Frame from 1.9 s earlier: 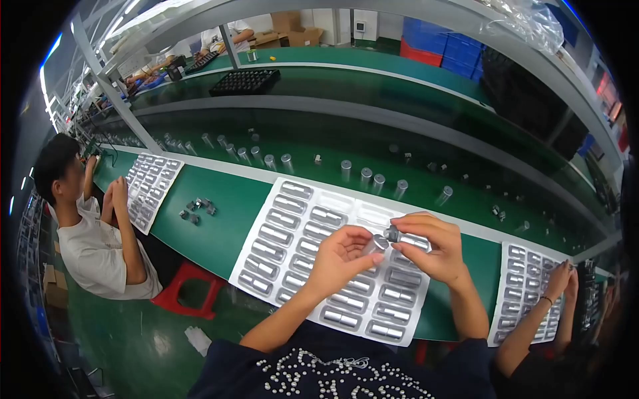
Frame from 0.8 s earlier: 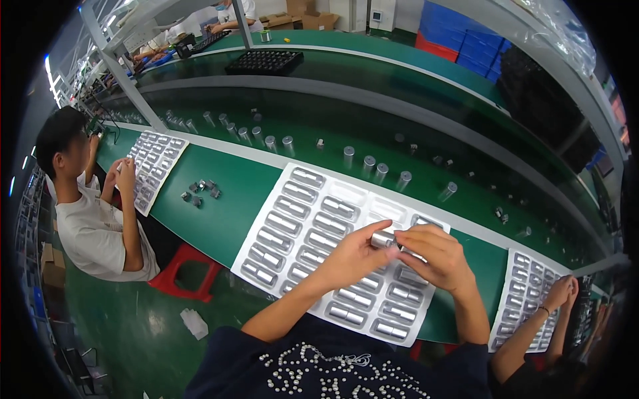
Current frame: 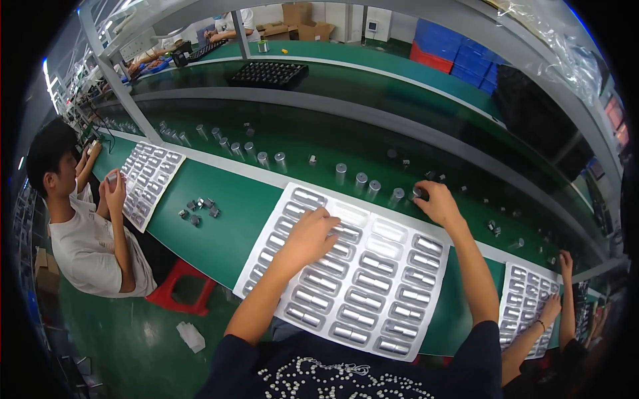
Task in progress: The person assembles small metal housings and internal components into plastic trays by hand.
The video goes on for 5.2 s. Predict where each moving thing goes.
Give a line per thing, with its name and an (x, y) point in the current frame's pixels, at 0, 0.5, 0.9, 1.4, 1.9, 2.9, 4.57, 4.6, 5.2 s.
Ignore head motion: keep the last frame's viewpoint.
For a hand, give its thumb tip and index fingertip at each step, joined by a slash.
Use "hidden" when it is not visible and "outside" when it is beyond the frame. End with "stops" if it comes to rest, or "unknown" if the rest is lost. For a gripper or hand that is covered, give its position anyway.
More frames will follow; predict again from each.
silver cylindrical housing: (419, 194) (369, 170) stops
silver cylindrical housing: (349, 233) (338, 221) (369, 241) (392, 251) (384, 257) (383, 264) (426, 203) stops
silver cylindrical housing: hidden hidden hidden (351, 232) (351, 232) (351, 232) (351, 232) (351, 232) (380, 247)
small dark grey insert: hidden (429, 157) (423, 224) (404, 251) (406, 252) (390, 264) hidden hidden hidden
small dark grey insert: hidden hidden hidden hidden hidden hidden (450, 179) (453, 183) (419, 246)
left hand: (334, 238)/(336, 222) (346, 230)/(341, 219) (354, 232)/(367, 226) (368, 235)/(378, 236) (374, 239)/(377, 253) (371, 237)/(378, 256) (353, 239)/(350, 224) (353, 238)/(350, 223) (377, 233)/(390, 240)
right hand: (419, 199)/(420, 182) (428, 165)/(430, 153) (431, 229)/(428, 205) (405, 266)/(413, 244) (410, 260)/(413, 240) (388, 262)/(384, 249) (461, 174)/(446, 170) (463, 178)/(446, 174) (416, 252)/(424, 223)

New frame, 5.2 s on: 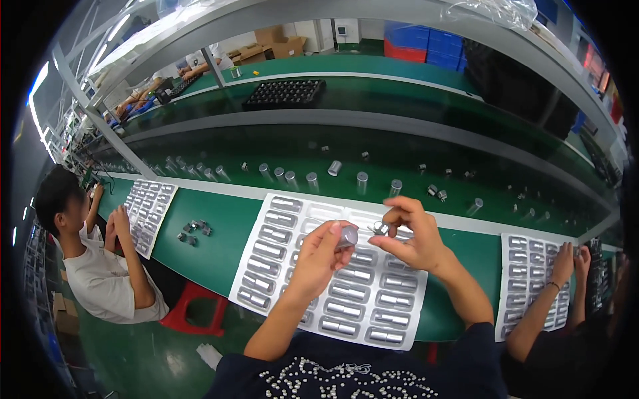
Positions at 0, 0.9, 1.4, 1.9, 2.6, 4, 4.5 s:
silver cylindrical housing: (346, 237) (350, 250) (342, 251) (367, 196) (296, 194) stops
silver cylindrical housing: hidden hidden hidden hidden (301, 233) (336, 240) (340, 246)
small dark grey insert: (381, 229) (361, 251) hidden hidden hidden hidden hidden
small dark grey insert: hidden hidden hidden hidden (407, 149) (357, 239) (355, 242)
left hand: (336, 224)/(354, 229) (340, 236)/(357, 241) (369, 254)/(368, 249) (327, 257)/(324, 234) (313, 242)/(311, 231) (336, 252)/(331, 228) (343, 259)/(335, 234)
right hand: (379, 236)/(381, 207) (367, 263)/(365, 239) (366, 263)/(367, 243) (394, 202)/(398, 189) (403, 152)/(401, 147) (358, 252)/(355, 226) (358, 254)/(357, 231)

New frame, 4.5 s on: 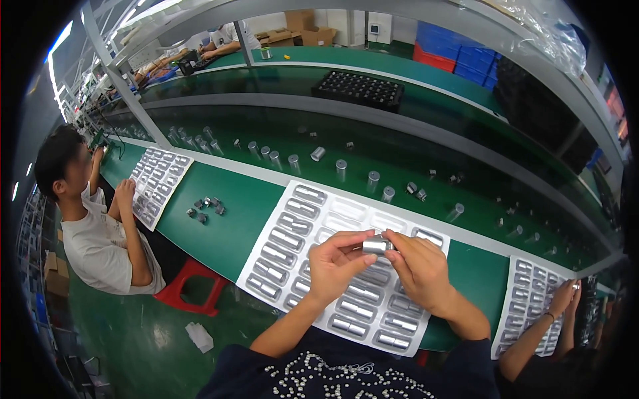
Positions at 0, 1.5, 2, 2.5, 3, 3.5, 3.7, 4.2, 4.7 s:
silver cylindrical housing: (374, 246) (405, 205) stops
silver cylindrical housing: hidden hidden (335, 231) (377, 258) (382, 252) (370, 264) (365, 267) (361, 261) (359, 258)
small dark grey insert: hidden hidden (425, 184) (420, 238) (404, 250) (391, 263) (386, 267) (381, 266) hidden
left hand: (369, 259)/(365, 232) (342, 256)/(343, 237) (344, 237)/(340, 225) (380, 266)/(384, 238) (365, 243)/(378, 234) (368, 240)/(384, 257) (368, 243)/(381, 261) (367, 237)/(378, 255) (386, 273)/(383, 256)
right hand: (387, 256)/(391, 232) (415, 184)/(419, 172) (434, 180)/(422, 171) (420, 253)/(425, 225) (403, 267)/(409, 241) (394, 276)/(398, 254) (391, 279)/(394, 261) (384, 278)/(388, 264) (378, 280)/(386, 262)

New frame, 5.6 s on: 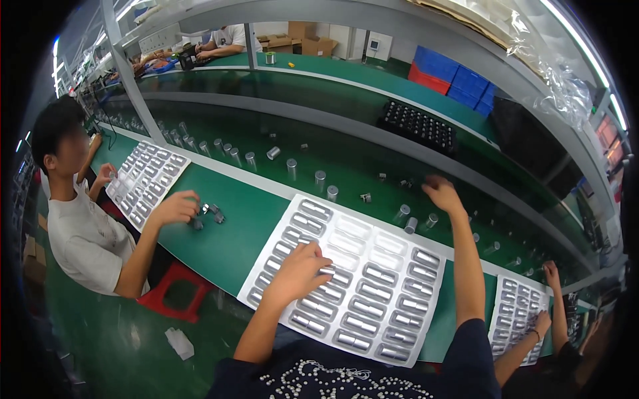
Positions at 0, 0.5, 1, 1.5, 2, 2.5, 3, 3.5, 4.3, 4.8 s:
silver cylindrical housing: (326, 271) (339, 255) (358, 259) (372, 267) (380, 275) (383, 264) (393, 276) (366, 282) (376, 253) (417, 184)
small dark grey insert: hidden (408, 194) (417, 220) (408, 253) (400, 263) (390, 266) (394, 273) hidden hidden hidden
left hand: (329, 277)/(329, 265) (347, 262)/(343, 245) (349, 257)/(357, 241) (362, 267)/(368, 247) (364, 263)/(379, 251) (357, 265)/(366, 257) (364, 281)/(369, 273) (370, 272)/(369, 249) (364, 280)/(354, 256) (334, 289)/(335, 274)
right hand: (420, 193)/(424, 187) (408, 201)/(409, 194) (429, 222)/(420, 207) (416, 257)/(413, 238) (399, 275)/(403, 249) (389, 281)/(397, 260) (392, 288)/(396, 264) (380, 278)/(389, 260) (369, 274)/(372, 259) (390, 187)/(396, 181)

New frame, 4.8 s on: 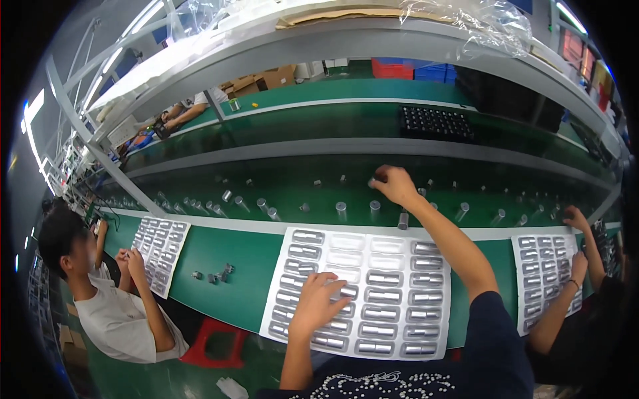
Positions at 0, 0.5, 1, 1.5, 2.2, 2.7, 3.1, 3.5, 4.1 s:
silver cylindrical housing: (374, 183) (347, 198) stops
silver cylindrical housing: hidden (339, 274) (360, 271) (378, 271) (374, 270) (371, 268) (367, 271) (426, 191) hidden
small dark grey insert: hidden (401, 178) (415, 209) (400, 256) (393, 268) (389, 269) hidden hidden hidden
small dark grey insert: hidden hidden (380, 205) (380, 205) (380, 205) (380, 205) (380, 205) (380, 205) (360, 192)
left hand: (347, 298)/(344, 284) (347, 277)/(342, 263) (358, 270)/(365, 253) (380, 275)/(379, 256) (381, 277)/(378, 258) (383, 276)/(378, 255) (382, 280)/(379, 261) (348, 287)/(344, 266) (344, 307)/(343, 295)
right hand: (375, 184)/(379, 175) (395, 185)/(400, 179) (425, 200)/(410, 205) (409, 249)/(388, 247) (400, 278)/(399, 256) (395, 279)/(394, 265) (384, 288)/(380, 268) (426, 194)/(427, 181) (376, 197)/(371, 188)

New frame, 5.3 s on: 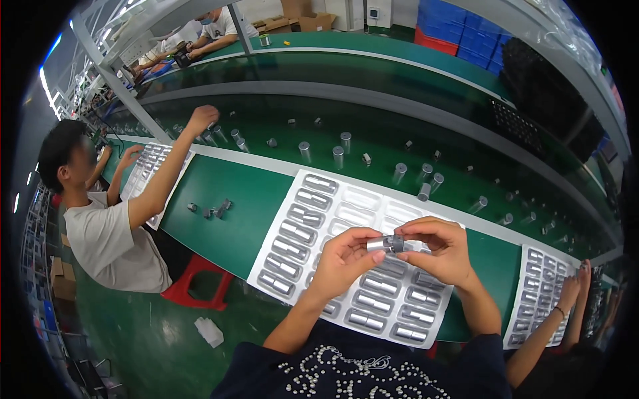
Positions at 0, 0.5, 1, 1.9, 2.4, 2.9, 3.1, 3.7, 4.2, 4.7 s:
silver cylindrical housing: (376, 244) (376, 240) (370, 244) (440, 190) stops
silver cylindrical housing: hidden hidden hidden hidden (335, 256) (358, 242) (362, 243) (378, 253) (369, 260) (372, 263)
small dark grey insert: (394, 243) (378, 246) hidden hidden hidden hidden hidden hidden hidden hidden
small dark grey insert: hidden hidden hidden (422, 147) (454, 153) (390, 238) (392, 238) (392, 250) (388, 254) (388, 261)
left hand: (379, 255)/(380, 230) (382, 250)/(385, 225) (389, 255)/(388, 235) (335, 285)/(337, 273) (337, 262)/(339, 247) (347, 242)/(357, 225) (355, 246)/(361, 224) (373, 270)/(371, 255) (372, 273)/(370, 265) (373, 277)/(371, 250)
right hand: (404, 258)/(403, 230) (398, 260)/(400, 242) (384, 261)/(386, 237) (418, 152)/(422, 146) (462, 146)/(451, 141) (396, 251)/(396, 219) (396, 253)/(398, 229) (392, 267)/(396, 248) (391, 269)/(396, 251) (386, 277)/(390, 253)

